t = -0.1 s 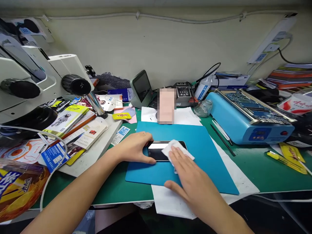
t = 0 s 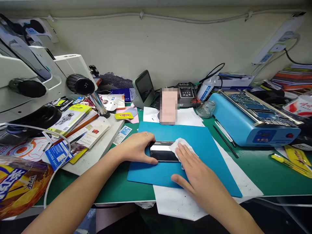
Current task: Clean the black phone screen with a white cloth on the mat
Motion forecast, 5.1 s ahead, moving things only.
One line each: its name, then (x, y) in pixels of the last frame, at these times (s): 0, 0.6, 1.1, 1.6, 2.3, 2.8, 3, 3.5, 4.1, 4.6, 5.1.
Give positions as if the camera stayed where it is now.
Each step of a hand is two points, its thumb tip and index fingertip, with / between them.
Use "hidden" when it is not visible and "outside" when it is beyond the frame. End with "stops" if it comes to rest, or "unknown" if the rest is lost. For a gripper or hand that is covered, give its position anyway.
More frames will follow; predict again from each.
white cleaning cloth: (182, 149) (177, 146) (181, 149) (180, 158) (171, 151) (162, 149) (165, 158) (176, 151) (180, 156) (185, 155) (186, 159)
right hand: (168, 174)/(173, 147) (166, 169)/(170, 144) (169, 175)/(172, 148) (169, 181)/(171, 154) (158, 170)/(162, 151) (150, 169)/(155, 151) (145, 178)/(153, 157) (169, 170)/(168, 148) (170, 178)/(173, 152) (174, 175)/(179, 151) (175, 181)/(180, 155)

